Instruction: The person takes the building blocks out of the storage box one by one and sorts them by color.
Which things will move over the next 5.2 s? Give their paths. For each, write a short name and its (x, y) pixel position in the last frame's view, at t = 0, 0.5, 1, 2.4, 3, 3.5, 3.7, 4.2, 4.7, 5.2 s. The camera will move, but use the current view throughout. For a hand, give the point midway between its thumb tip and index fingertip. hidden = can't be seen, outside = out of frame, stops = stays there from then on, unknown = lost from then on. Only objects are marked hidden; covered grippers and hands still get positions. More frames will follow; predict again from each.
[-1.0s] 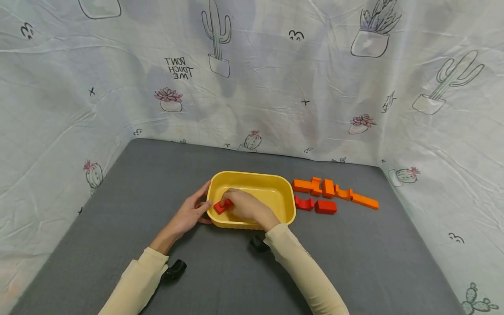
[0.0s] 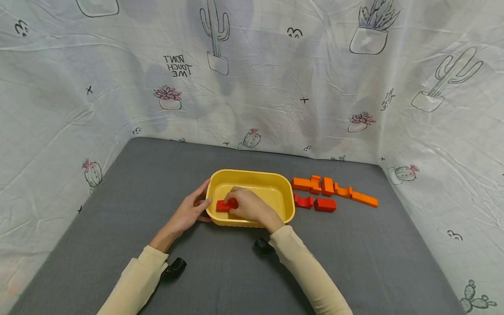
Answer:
flat red rectangular block: (227, 206) (234, 205) (243, 200) (267, 198) (277, 198) (286, 194) (291, 194) (301, 194) (311, 193) (324, 196)
right hand: (223, 209) (230, 209) (240, 204) (264, 202) (276, 201) (286, 197) (290, 196) (302, 195) (313, 195) (326, 197)

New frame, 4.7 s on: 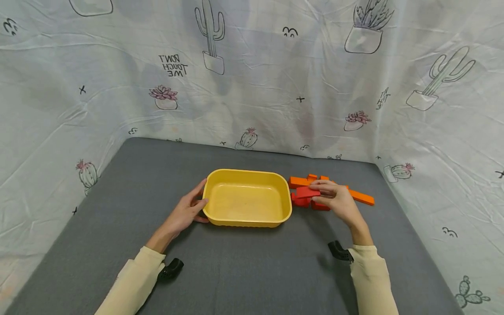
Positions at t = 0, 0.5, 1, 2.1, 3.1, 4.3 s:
flat red rectangular block: (308, 192) (320, 195) (330, 197) (344, 202) (343, 206) hidden
right hand: (310, 194) (323, 196) (333, 198) (345, 203) (344, 208) unknown

